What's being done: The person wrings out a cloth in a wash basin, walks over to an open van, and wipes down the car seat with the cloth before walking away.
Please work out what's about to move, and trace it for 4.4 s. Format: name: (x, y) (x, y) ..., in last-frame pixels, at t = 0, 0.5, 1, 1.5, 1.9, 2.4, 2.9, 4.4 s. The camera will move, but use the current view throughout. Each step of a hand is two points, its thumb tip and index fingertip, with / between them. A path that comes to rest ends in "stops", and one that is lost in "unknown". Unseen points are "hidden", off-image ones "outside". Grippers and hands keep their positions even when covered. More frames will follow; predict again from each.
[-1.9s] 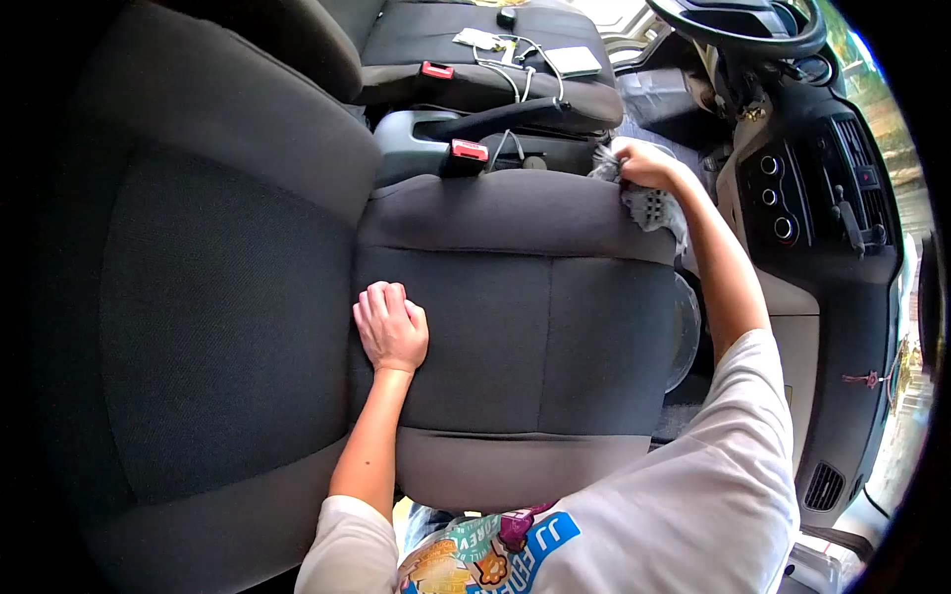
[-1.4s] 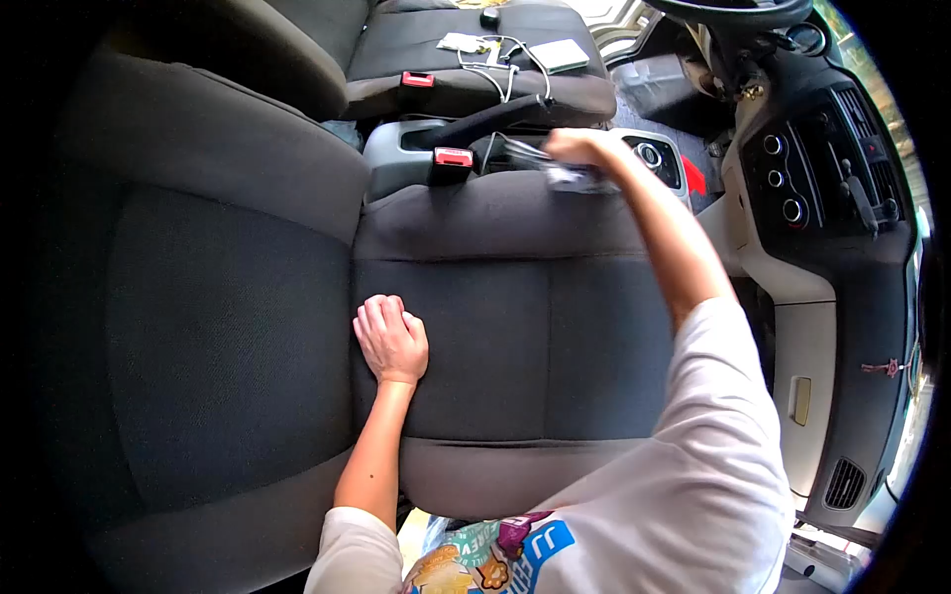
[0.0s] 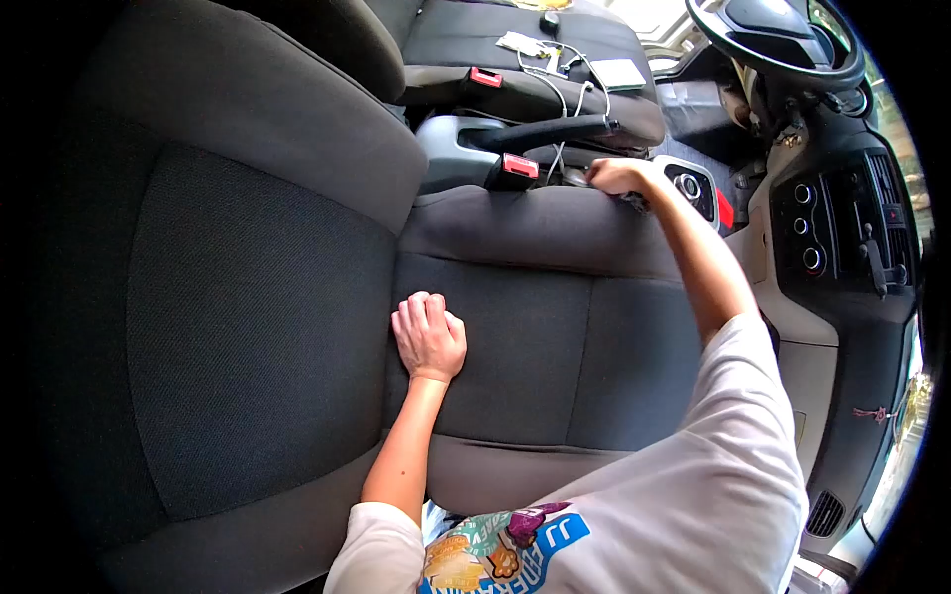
grey cleaning cloth: (621, 193) (663, 193) (708, 335) (743, 281) (620, 266) (711, 253) (693, 284) (611, 344)
right hand: (592, 184)/(590, 182) (672, 204)/(662, 179) (708, 333)/(708, 312) (753, 293)/(759, 264) (575, 270)/(577, 246) (751, 248)/(731, 229) (741, 286)/(731, 276) (617, 392)/(637, 368)

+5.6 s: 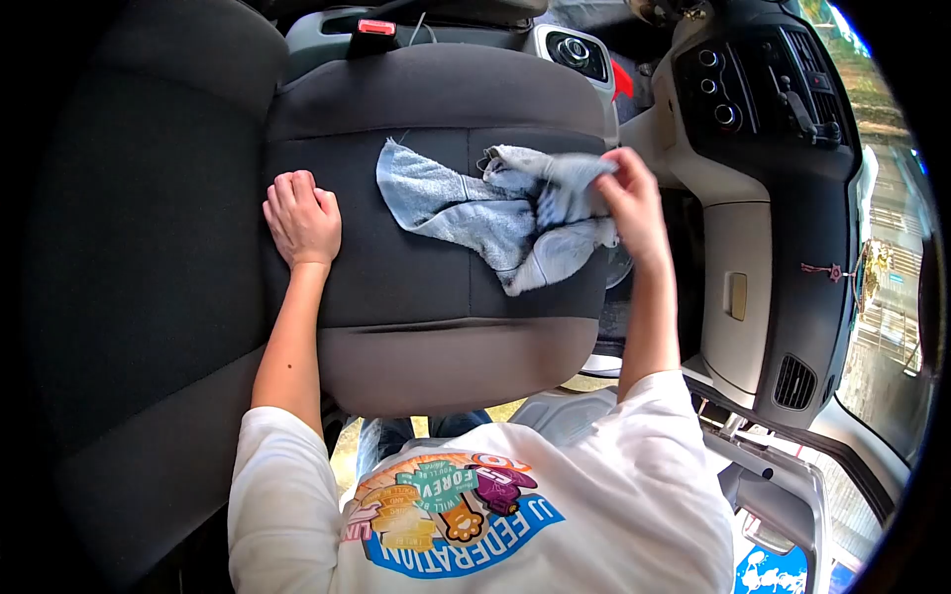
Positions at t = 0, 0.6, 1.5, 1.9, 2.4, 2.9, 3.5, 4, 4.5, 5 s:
grey cleaning cloth: (508, 212) (525, 196) (538, 219) (529, 201) (592, 163) (536, 70) (511, 56) (552, 62) (511, 75) (399, 83)
right hand: (592, 176)/(595, 165) (596, 256)/(599, 215) (601, 221)/(579, 207) (580, 214)/(612, 215) (667, 139)/(627, 127) (506, 47)/(525, 44) (462, 58)/(477, 56) (528, 45)/(532, 53) (521, 110)/(535, 88) (384, 112)/(370, 95)

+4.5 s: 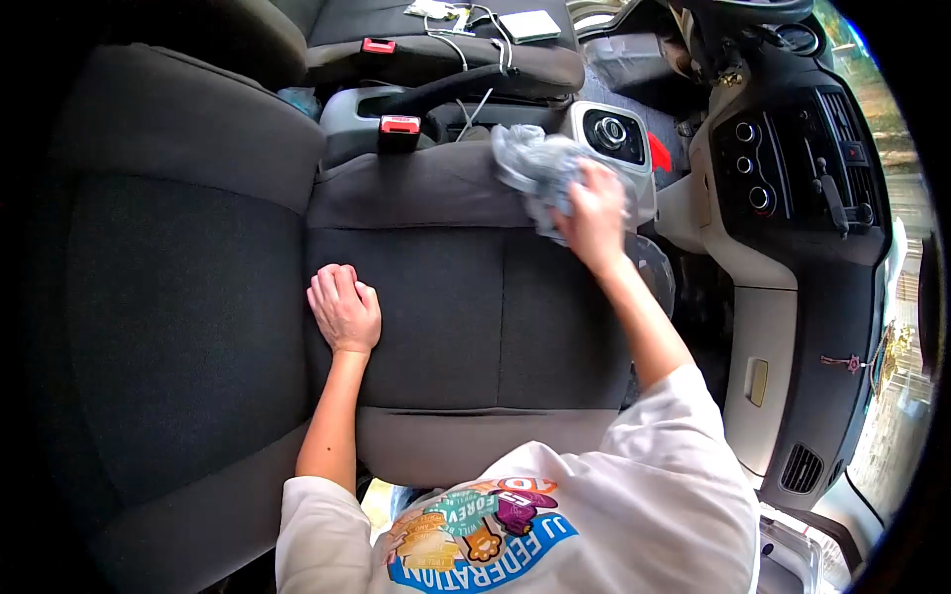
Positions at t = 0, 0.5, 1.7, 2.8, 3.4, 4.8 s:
grey cleaning cloth: (547, 172) (435, 185) (600, 293) (492, 204) (433, 224) (612, 293)
right hand: (556, 210)/(569, 189) (422, 214)/(407, 197) (655, 303)/(633, 303) (502, 229)/(480, 208) (394, 251)/(387, 240) (601, 301)/(601, 276)

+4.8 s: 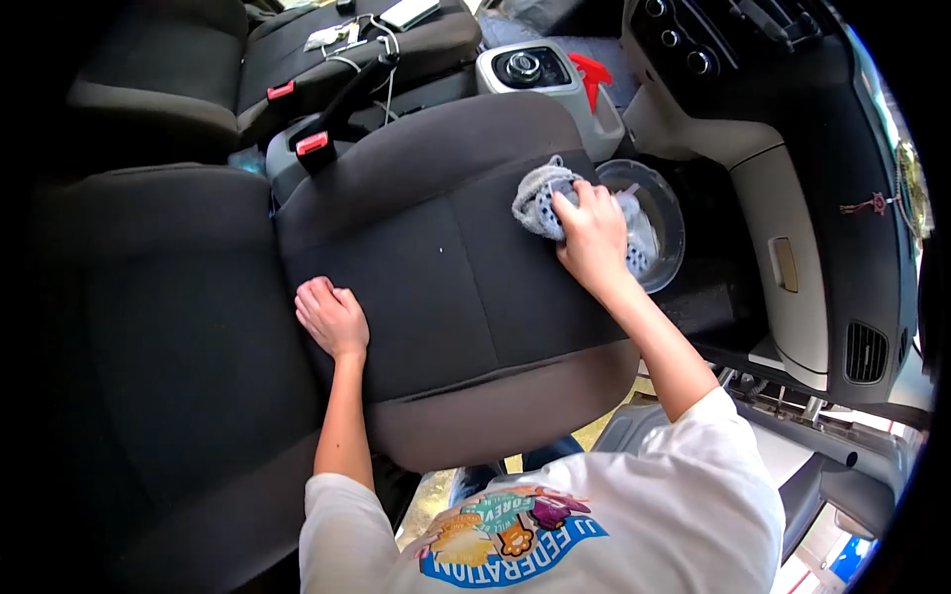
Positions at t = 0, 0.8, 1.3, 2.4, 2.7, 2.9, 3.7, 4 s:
grey cleaning cloth: (572, 215) (594, 171) (514, 213) (455, 197) (551, 137) (541, 151) (365, 191) (538, 119)
right hand: (565, 228)/(552, 201) (592, 182)/(587, 140) (503, 232)/(477, 213) (445, 215)/(420, 201) (557, 141)/(541, 104) (570, 140)/(541, 113) (345, 214)/(328, 180) (521, 123)/(526, 89)

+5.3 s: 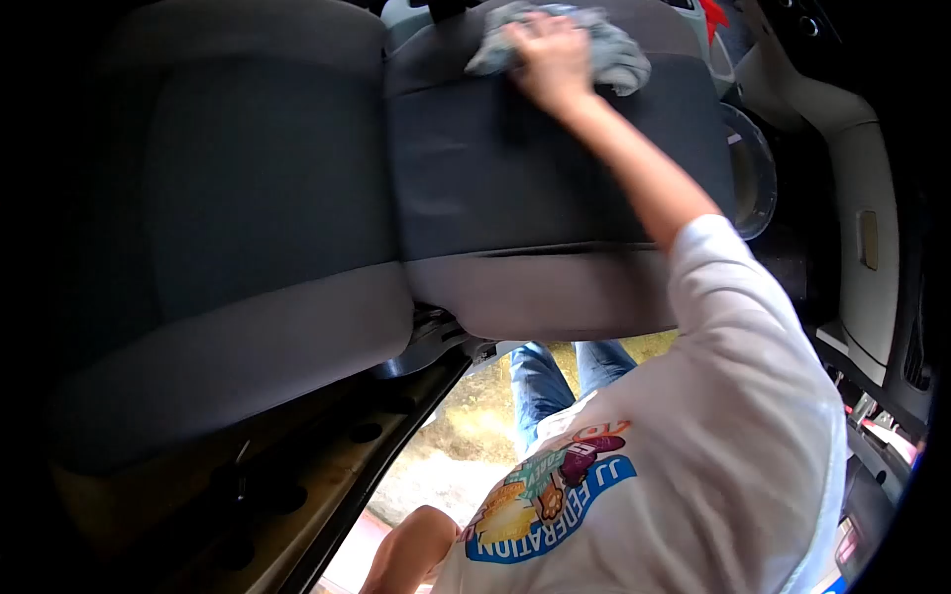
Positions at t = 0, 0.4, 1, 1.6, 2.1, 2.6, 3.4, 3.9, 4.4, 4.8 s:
grey cleaning cloth: (568, 48) (524, 59) (595, 91) (582, 207) (511, 219) (569, 220) (681, 94) (709, 191) (730, 272) (677, 32)
left hand: (472, 473)/(472, 467) (476, 472)/(471, 469) (457, 454)/(462, 457) (502, 478)/(507, 478) (501, 476)/(506, 474) (490, 472)/(497, 467) (503, 328)/(510, 317) (433, 171)/(424, 162) stops
right hand: (523, 62)/(511, 26) (526, 64)/(497, 43) (593, 102)/(568, 67) (592, 253)/(562, 221) (513, 263)/(488, 230) (568, 243)/(546, 212) (658, 92)/(665, 61) (699, 214)/(709, 170) (727, 284)/(744, 255) (668, 28)/(687, 8)

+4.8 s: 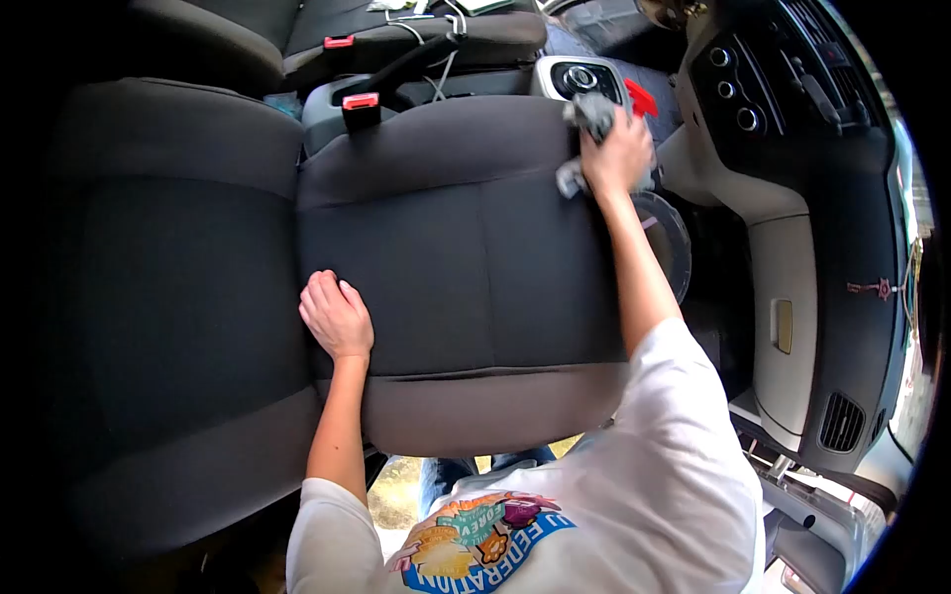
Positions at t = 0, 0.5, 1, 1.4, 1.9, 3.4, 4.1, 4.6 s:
grey cleaning cloth: (594, 137) (549, 129) (467, 150) (590, 104) (532, 156) (493, 122) (440, 140) (454, 148)
right hand: (585, 132)/(610, 109) (548, 132)/(550, 102) (464, 179)/(441, 140) (640, 71)/(612, 60) (571, 150)/(607, 89) (472, 105)/(481, 74) (414, 126)/(437, 91) (430, 126)/(448, 113)

